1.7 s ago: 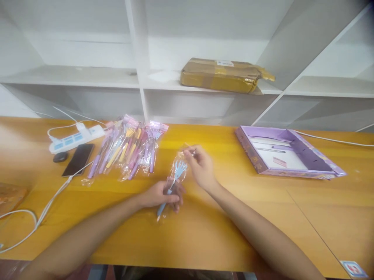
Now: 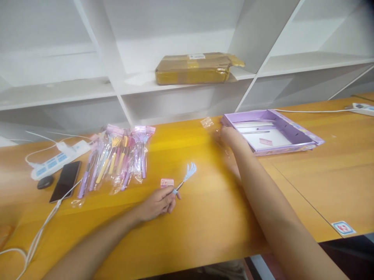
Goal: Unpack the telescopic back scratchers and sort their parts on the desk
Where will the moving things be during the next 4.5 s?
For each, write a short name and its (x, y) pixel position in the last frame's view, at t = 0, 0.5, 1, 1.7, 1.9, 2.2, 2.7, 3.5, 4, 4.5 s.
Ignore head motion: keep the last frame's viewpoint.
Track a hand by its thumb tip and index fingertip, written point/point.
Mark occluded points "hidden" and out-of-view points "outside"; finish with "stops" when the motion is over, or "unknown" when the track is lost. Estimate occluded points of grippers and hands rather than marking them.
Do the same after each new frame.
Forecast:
blue back scratcher with metal shaft: (185, 178) (164, 157) (183, 135) (213, 150) (220, 162) (250, 165) (263, 165) hidden hidden (321, 85)
blue handle grip: (174, 192) (155, 175) (150, 166) hidden hidden hidden hidden hidden hidden (156, 155)
left hand: (175, 194)/(179, 201) (160, 172)/(167, 179) (170, 159)/(170, 170) (178, 184)/(167, 200) (175, 183)/(171, 187) (187, 196)/(178, 203) (185, 202)/(177, 210) (214, 257)/(183, 241) (161, 211)/(153, 211) (159, 164)/(167, 157)
right hand: (220, 137)/(222, 134) (199, 135)/(197, 133) (169, 146)/(169, 157) (192, 161)/(189, 172) (172, 167)/(194, 190) (192, 164)/(216, 193) (199, 174)/(220, 192) unknown

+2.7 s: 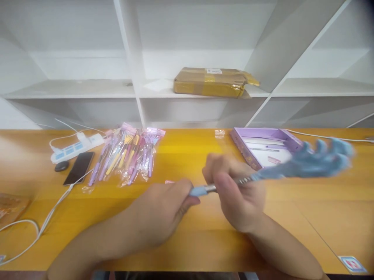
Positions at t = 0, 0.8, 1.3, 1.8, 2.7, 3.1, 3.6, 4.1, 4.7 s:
blue back scratcher with metal shaft: (269, 173) hidden hidden (331, 113) (205, 148) (201, 144) (201, 143) (200, 141) (205, 150)
blue handle grip: (198, 191) (218, 236) (156, 197) (170, 155) (166, 152) (185, 146) stops
purple back scratcher with metal shaft: hidden hidden hidden hidden (151, 148) (151, 148) (151, 148) (149, 148) (166, 167)
purple handle grip: (150, 167) (150, 167) (150, 167) (150, 167) (150, 167) (150, 167) (150, 167) (147, 180) (143, 199)
clear plastic wrapper: hidden hidden hidden hidden (151, 152) (151, 152) (151, 152) (149, 151) (164, 169)
left hand: (195, 198)/(185, 205) (218, 243)/(188, 231) (174, 201)/(164, 203) (167, 165)/(175, 159) (169, 167)/(174, 168) (166, 165)/(172, 167) (152, 155)/(147, 148) (148, 156)/(144, 148) (172, 177)/(166, 178)

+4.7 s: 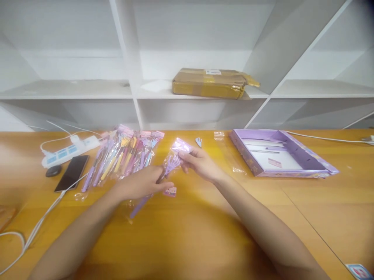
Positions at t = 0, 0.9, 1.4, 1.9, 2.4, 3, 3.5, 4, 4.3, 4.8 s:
purple back scratcher with metal shaft: (164, 173) (168, 168) (170, 167) (171, 168) (163, 166) (161, 170) (204, 142) (205, 148) (202, 149) (209, 154)
purple handle grip: (139, 207) (134, 211) (134, 211) (137, 209) (135, 208) (156, 204) (176, 166) (185, 178) (187, 182) (189, 187)
clear plastic wrapper: (161, 177) (169, 170) (170, 170) (173, 170) (168, 164) (162, 170) (211, 133) (214, 130) (217, 129) (234, 111)
purple and pink label card: (182, 146) (182, 153) (182, 154) (184, 156) (197, 141) (173, 188) (169, 188) stops
left hand: (170, 183)/(164, 184) (178, 170)/(178, 155) (178, 168)/(179, 150) (179, 171)/(179, 149) (171, 166)/(171, 146) (167, 157)/(162, 137) (173, 162)/(181, 172) (188, 189)/(188, 191) (191, 191)/(187, 198) (192, 199)/(194, 198)
right hand: (179, 152)/(181, 161) (188, 147)/(195, 128) (190, 148)/(186, 142) (188, 149)/(187, 153) (197, 137)/(196, 142) (165, 188)/(160, 181) (197, 137)/(196, 150) (224, 124)/(218, 141) (220, 126)/(219, 142) (237, 124)/(224, 138)

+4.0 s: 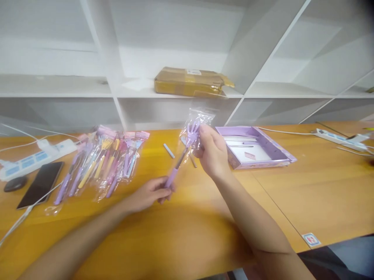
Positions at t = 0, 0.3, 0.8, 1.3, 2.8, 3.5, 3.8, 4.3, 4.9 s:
purple back scratcher with metal shaft: (186, 149) (185, 149) (192, 154) (185, 179) (182, 170) (173, 144) (173, 148) (197, 183) (177, 254)
purple handle grip: (170, 180) (172, 183) (174, 188) (170, 198) hidden (161, 183) (163, 189) (156, 182) (148, 205)
clear plastic wrapper: (193, 131) (193, 130) (209, 112) (222, 106) (201, 135) (200, 143) stops
left hand: (173, 190)/(173, 192) (176, 192)/(173, 199) (177, 200)/(180, 198) (178, 200)/(173, 209) (171, 187)/(167, 201) (162, 185)/(157, 203) (162, 189)/(155, 211) (156, 181)/(146, 189) (159, 190)/(138, 196)
right hand: (203, 125)/(199, 141) (199, 126)/(200, 142) (213, 125)/(204, 138) (214, 129)/(202, 133) (196, 150)/(194, 142) (161, 170)/(166, 184) (165, 170)/(165, 184) (152, 184)/(166, 196) (143, 237)/(156, 239)

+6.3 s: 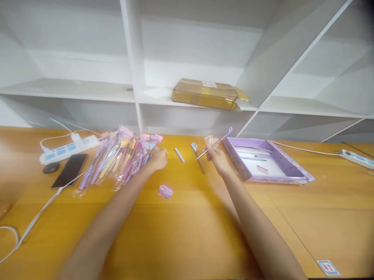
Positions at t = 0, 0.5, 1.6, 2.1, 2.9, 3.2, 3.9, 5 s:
blue back scratcher with metal shaft: (198, 157) (198, 157) (198, 157) (198, 157) (197, 155) (196, 155) (195, 150) (195, 150)
purple back scratcher with metal shaft: (214, 143) (211, 144) (196, 152) (196, 153) (196, 153) (195, 153) (196, 150) (196, 150)
light blue back scratcher with grip: (148, 153) (148, 153) (148, 153) (148, 153) (148, 153) (148, 153) (149, 151) (166, 152)
clear plastic wrapper: (150, 149) (150, 149) (150, 149) (150, 149) (150, 149) (150, 149) (150, 150) (166, 153)
purple and pink label card: (156, 138) (156, 138) (156, 138) (156, 138) (156, 138) (156, 138) (156, 137) (173, 139)
left hand: (163, 160)/(167, 156) (168, 161)/(169, 154) (173, 167)/(178, 162) (173, 167)/(177, 164) (173, 167)/(176, 166) (173, 167)/(176, 166) (150, 155)/(150, 156) (157, 164)/(161, 155)
right hand: (205, 145)/(203, 154) (213, 153)/(210, 146) (204, 157)/(203, 154) (205, 158)/(204, 154) (198, 161)/(198, 153) (199, 161)/(197, 153) (189, 153)/(186, 153) (169, 148)/(168, 151)

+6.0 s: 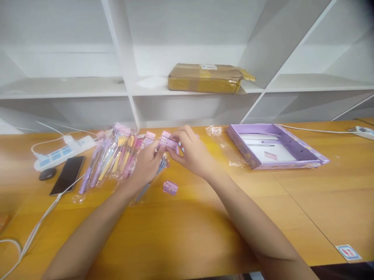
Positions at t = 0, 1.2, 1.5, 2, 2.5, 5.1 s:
light blue back scratcher with grip: (155, 176) (150, 178) (153, 177) (164, 158) (193, 163) (167, 142)
clear plastic wrapper: (155, 173) (154, 170) (157, 169) (181, 129) (216, 121) (226, 131)
purple and pink label card: (169, 142) (184, 164) (173, 184) stops
left hand: (168, 144)/(164, 155) (168, 151)/(169, 149) (170, 151)/(170, 149) (167, 171)/(171, 154) (187, 192)/(189, 188) (171, 158)/(168, 166)
right hand: (171, 148)/(170, 141) (184, 158)/(187, 163) (173, 176)/(171, 176) (173, 139)/(174, 150) (224, 106)/(217, 120) (165, 152)/(182, 163)

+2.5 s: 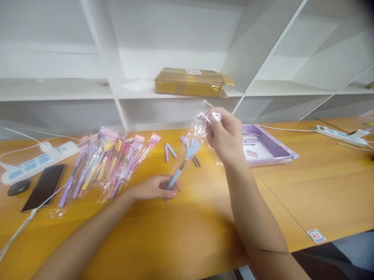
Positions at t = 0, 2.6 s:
light blue back scratcher with grip: (182, 166) (156, 146)
clear plastic wrapper: (200, 124) (210, 134)
left hand: (177, 196)/(178, 192) (159, 162)/(157, 170)
right hand: (206, 110)/(201, 124) (152, 157)/(170, 167)

